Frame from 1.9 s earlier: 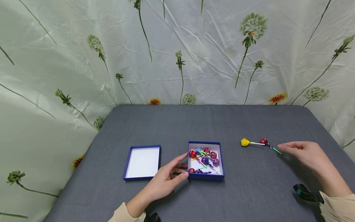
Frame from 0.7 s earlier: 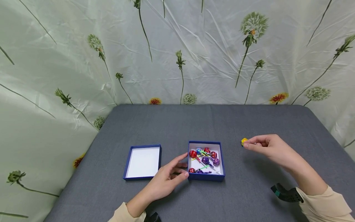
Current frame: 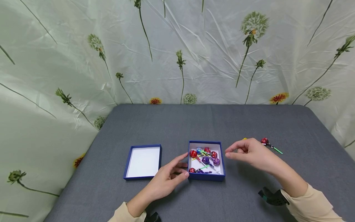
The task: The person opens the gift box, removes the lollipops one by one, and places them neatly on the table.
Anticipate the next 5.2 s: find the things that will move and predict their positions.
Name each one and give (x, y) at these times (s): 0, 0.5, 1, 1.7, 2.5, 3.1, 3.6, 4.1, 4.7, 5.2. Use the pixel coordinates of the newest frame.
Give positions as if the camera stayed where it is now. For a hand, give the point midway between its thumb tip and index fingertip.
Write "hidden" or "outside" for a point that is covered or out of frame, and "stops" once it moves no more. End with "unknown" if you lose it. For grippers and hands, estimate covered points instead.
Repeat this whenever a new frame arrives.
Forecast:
red lollipop with green stick: (194, 171) (194, 171) (194, 171) (194, 171) (193, 171) (195, 170) (197, 166) (202, 162) (216, 155) (229, 152)
right hand: (225, 156) (216, 163) (212, 167) (209, 169) (206, 169) (206, 167) (209, 162) (215, 158) (233, 152) (248, 152)

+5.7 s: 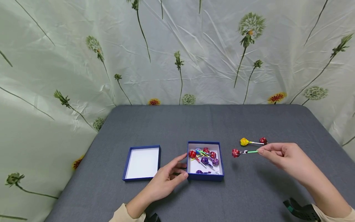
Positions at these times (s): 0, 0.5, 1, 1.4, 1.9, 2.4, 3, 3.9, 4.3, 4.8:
red lollipop with green stick: (238, 153) (245, 154) (249, 155) (251, 155) stops
right hand: (258, 154) (265, 155) (268, 156) (270, 156) (270, 157) (270, 157) (271, 158) (271, 152) (261, 146) (238, 144)

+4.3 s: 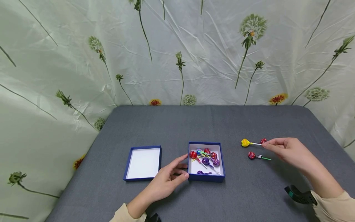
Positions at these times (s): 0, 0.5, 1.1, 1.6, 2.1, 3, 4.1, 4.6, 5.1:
right hand: (263, 147) (239, 145) (208, 149) (199, 149) (196, 151) (198, 153) (209, 150) (213, 148) (214, 146)

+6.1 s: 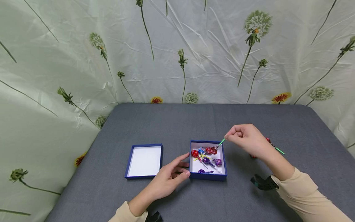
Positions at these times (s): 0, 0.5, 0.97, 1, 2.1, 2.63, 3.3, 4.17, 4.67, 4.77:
red lollipop with green stick: (215, 149) (226, 149) (236, 148) (237, 148) (264, 155) (273, 164) (276, 169) (279, 169) stops
right hand: (225, 139) (239, 140) (251, 139) (252, 139) (280, 147) (289, 156) (293, 163) stops

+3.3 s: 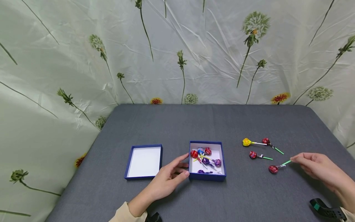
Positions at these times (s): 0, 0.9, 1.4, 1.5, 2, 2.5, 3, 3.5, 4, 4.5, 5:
right hand: (292, 163) (293, 164) (293, 164) (294, 164) (293, 162) (288, 157) (268, 148) (244, 146) (223, 151) (209, 154) (202, 156)

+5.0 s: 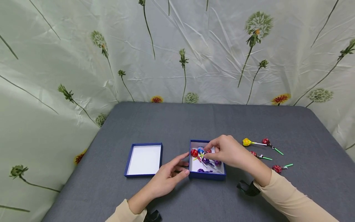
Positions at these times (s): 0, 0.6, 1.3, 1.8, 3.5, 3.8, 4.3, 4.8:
blue lollipop with yellow stick: (201, 150) (201, 150) (200, 149) (201, 151) (202, 148) (204, 146) (212, 143) (221, 139)
right hand: (203, 155) (200, 158) (201, 160) (205, 156) (214, 144) (216, 143) (227, 141) (238, 137)

